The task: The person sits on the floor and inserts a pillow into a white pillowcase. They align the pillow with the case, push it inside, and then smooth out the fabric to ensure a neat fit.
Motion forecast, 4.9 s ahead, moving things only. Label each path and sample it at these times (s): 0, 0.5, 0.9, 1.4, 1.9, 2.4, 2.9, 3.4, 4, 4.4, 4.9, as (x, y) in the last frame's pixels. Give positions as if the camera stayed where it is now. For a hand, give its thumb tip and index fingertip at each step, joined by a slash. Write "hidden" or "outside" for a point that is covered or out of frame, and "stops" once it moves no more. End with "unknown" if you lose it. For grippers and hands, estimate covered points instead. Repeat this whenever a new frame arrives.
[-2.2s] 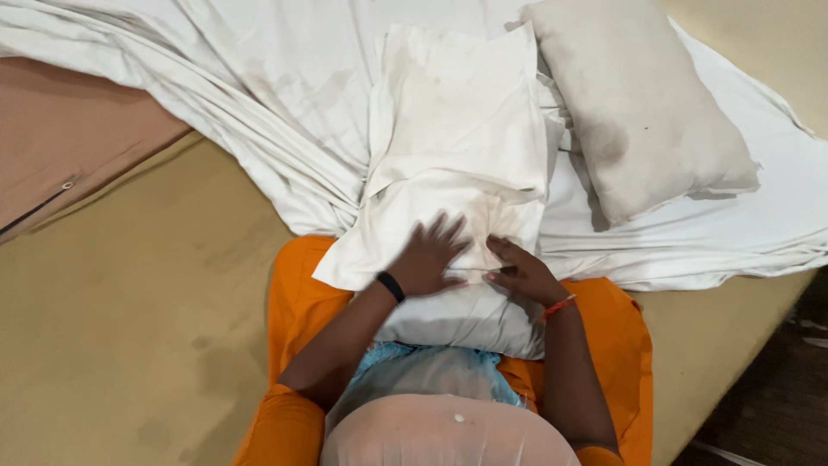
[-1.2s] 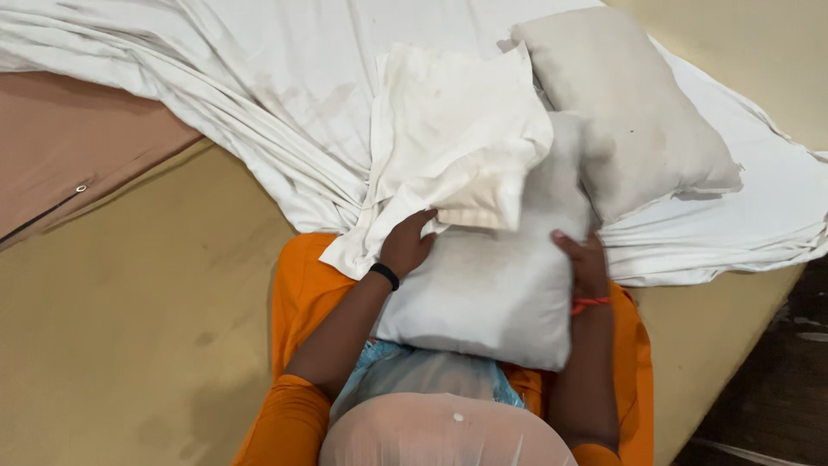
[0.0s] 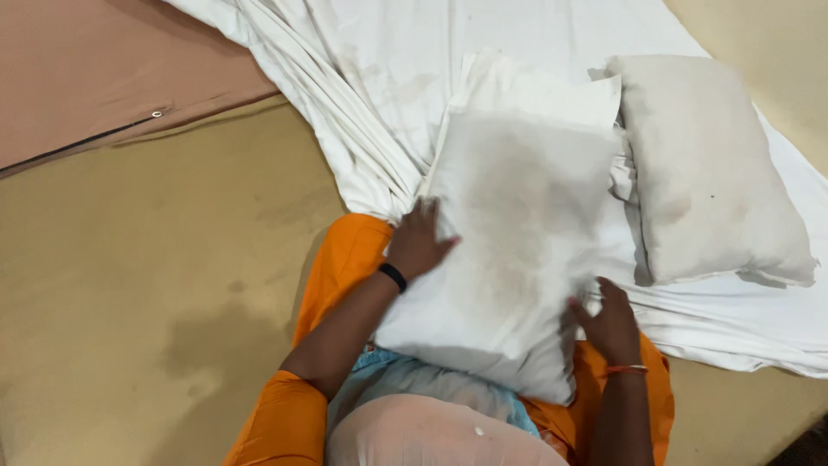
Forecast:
stained light grey pillow: (505, 252) (502, 248) (498, 257) (494, 263) (492, 261) (489, 252) (494, 259) (492, 263) (492, 265) (489, 255) (504, 258)
left hand: (459, 242)/(436, 203) (484, 370)/(498, 332) (487, 369)/(508, 337) (503, 253)/(503, 229) (483, 242)/(472, 210) (479, 241)/(471, 208) (478, 246)/(472, 216) (476, 248)/(473, 219) (457, 224)/(422, 201) (456, 221)/(422, 215) (466, 256)/(445, 205)
right hand: (573, 296)/(595, 288) (484, 329)/(480, 290) (526, 269)/(532, 238) (477, 275)/(485, 246) (532, 252)/(559, 237) (480, 260)/(490, 230) (540, 253)/(571, 243) (476, 237)/(488, 206) (555, 257)/(585, 258) (542, 252)/(573, 255) (546, 272)/(572, 233)

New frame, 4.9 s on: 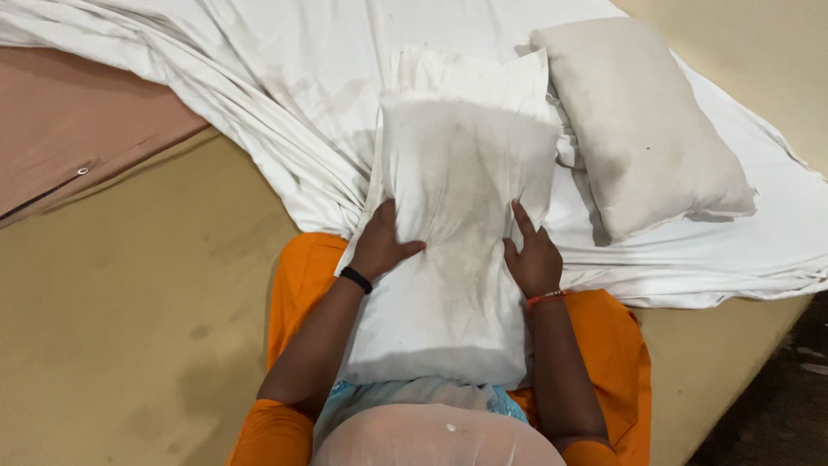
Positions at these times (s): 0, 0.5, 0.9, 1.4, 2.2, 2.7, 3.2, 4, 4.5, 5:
stained light grey pillow: (455, 239) (504, 217) (483, 225) (473, 226) (464, 237) (449, 245) (455, 239) (528, 195) (558, 302) (567, 294)
white pillowcase: (466, 78) (466, 78) (466, 78) (466, 78) (466, 78) (466, 78) (466, 78) (466, 78) (448, 163) (452, 166)
left hand: (422, 245)/(392, 199) (456, 252)/(455, 223) (461, 253)/(461, 226) (454, 257)/(454, 229) (445, 251)/(438, 219) (441, 276)/(422, 214) (446, 300)/(447, 266) (493, 253)/(487, 198) (420, 223)/(423, 220) (428, 220)/(428, 217)
right hand: (503, 244)/(520, 201) (504, 264)/(529, 229) (481, 249)/(502, 227) (464, 232)/(501, 236) (485, 232)/(492, 245) (468, 238)/(501, 227) (442, 249)/(486, 243) (570, 182)/(583, 194) (595, 269)/(610, 284) (625, 279)/(626, 295)

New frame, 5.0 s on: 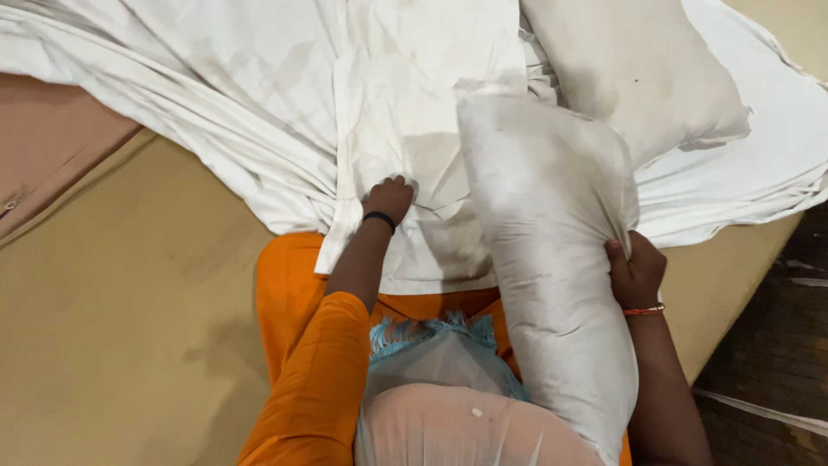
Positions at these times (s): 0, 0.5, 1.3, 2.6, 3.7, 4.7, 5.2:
stained light grey pillow: (554, 259) (478, 295) (462, 310) (483, 264) (442, 266) (431, 266) (428, 274)
white pillowcase: (420, 136) (430, 98) (448, 95) (431, 79) (406, 94) (386, 114) (379, 121)
left hand: (403, 197)/(403, 194) (399, 147)/(398, 145) (435, 105)/(441, 97) (353, 147)/(345, 147) (343, 193)/(337, 189) (402, 172)/(399, 169) (416, 186)/(416, 186)
right hand: (612, 236)/(614, 252) (531, 311)/(541, 311) (476, 322)/(498, 306) (516, 234)/(544, 244) (448, 200)/(467, 208) (425, 206)/(443, 200) (425, 208)/(439, 206)

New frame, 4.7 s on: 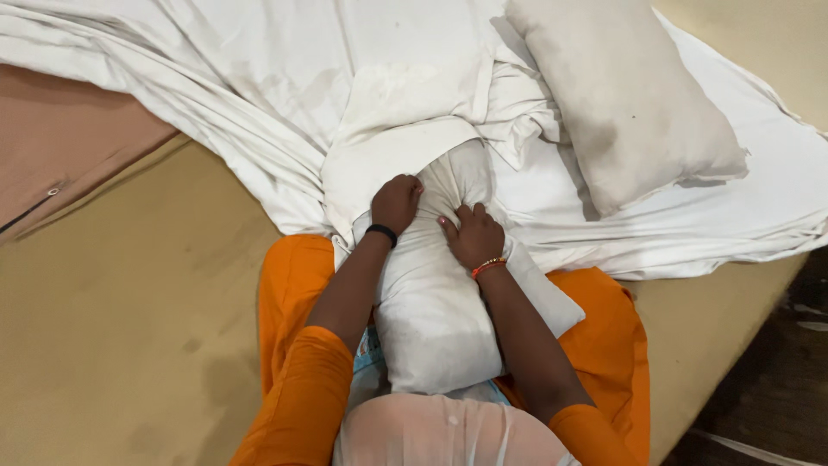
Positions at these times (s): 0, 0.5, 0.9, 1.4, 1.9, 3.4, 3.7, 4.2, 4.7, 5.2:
stained light grey pillow: (442, 278) (439, 286) (437, 295) (449, 305) (440, 299) (463, 286) (452, 303) (459, 296) (454, 302) (450, 298)
white pillowcase: (408, 132) (401, 138) (397, 140) (404, 145) (405, 142) (444, 149) (455, 165) (456, 161) (467, 174) (453, 167)
left hand: (419, 187)/(417, 184) (432, 201)/(432, 201) (459, 188)/(452, 168) (479, 155)/(480, 150) (489, 176)/(492, 175) (473, 212)/(478, 197) (455, 225)/(457, 226) (420, 193)/(419, 190) (401, 215)/(397, 212) (369, 209)/(365, 193)
right hand: (440, 220)/(458, 216) (440, 221)/(453, 221) (437, 230)/(449, 222) (446, 240)/(453, 234) (438, 240)/(447, 231) (516, 245)/(519, 242) (519, 286)/(522, 282) (525, 230)/(536, 220) (523, 264)/(519, 265) (535, 253)/(542, 238)

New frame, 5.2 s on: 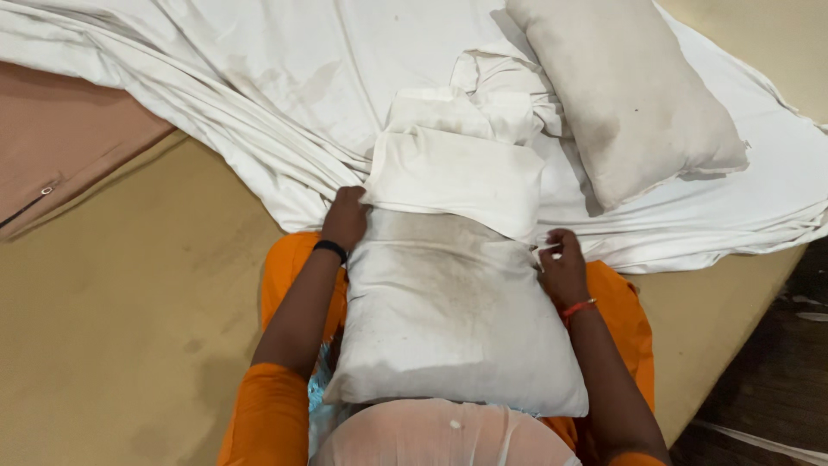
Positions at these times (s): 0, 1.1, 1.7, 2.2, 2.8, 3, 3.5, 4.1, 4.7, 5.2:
stained light grey pillow: (453, 298) (459, 309) (456, 311) (459, 309) (461, 320) (461, 319) (460, 323) (458, 298) (459, 301) (466, 294)
white pillowcase: (455, 166) (460, 185) (462, 200) (463, 193) (468, 212) (465, 209) (474, 216) (458, 191) (466, 180) (475, 151)
left hand: (370, 208)/(367, 192) (394, 231)/(378, 226) (382, 235)/(372, 232) (393, 223)/(387, 224) (386, 259)/(391, 245) (384, 248)/(390, 236) (418, 264)/(413, 248) (386, 170)/(365, 172) (357, 127)/(390, 146) (380, 152)/(372, 106)
right hand: (538, 253)/(546, 237) (541, 263)/(530, 248) (535, 274)/(535, 279) (533, 237)/(529, 228) (502, 289)/(513, 279) (524, 278)/(517, 263) (513, 283)/(514, 287) (529, 195)/(529, 202) (604, 161)/(569, 152) (566, 126)/(580, 94)

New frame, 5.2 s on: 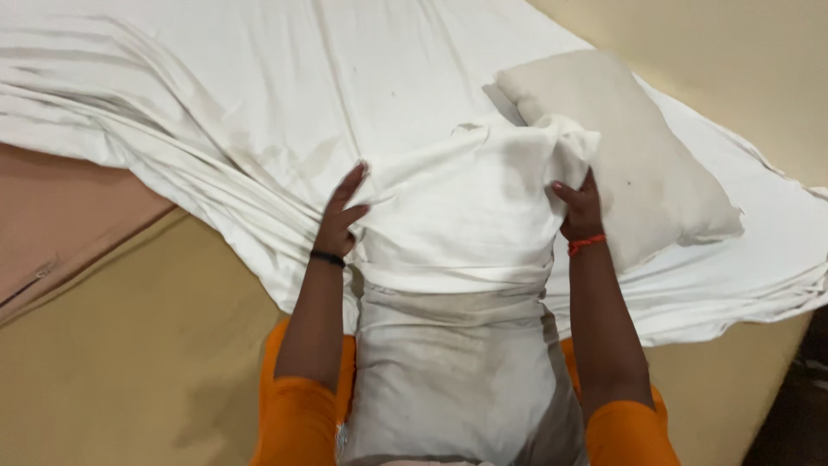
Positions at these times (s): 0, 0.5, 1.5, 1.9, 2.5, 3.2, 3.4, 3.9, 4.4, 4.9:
stained light grey pillow: (459, 356) (453, 317) (500, 317) (450, 311) (440, 226) (436, 226) (448, 223) (488, 261) (478, 357) (479, 342)
white pillowcase: (463, 210) (441, 177) (432, 207) (426, 187) (410, 337) (402, 333) (402, 336) (406, 184) (426, 201) (435, 192)
left hand: (369, 212)/(361, 169) (353, 279)/(343, 253) (376, 354)/(381, 326) outside/(496, 400) (377, 251)/(385, 198) (385, 226)/(396, 176) (390, 227)/(413, 184) (453, 270)/(494, 248) (430, 438)/(473, 430) (504, 240)/(507, 231)
right hand: (550, 184)/(563, 153) (536, 277)/(536, 268) (568, 294)/(555, 284) (521, 270)/(515, 262) (497, 273)/(495, 270) (437, 312)/(441, 292) (431, 317)/(433, 306) (424, 345)/(424, 327) (554, 345)/(552, 332) (511, 243)/(521, 252)

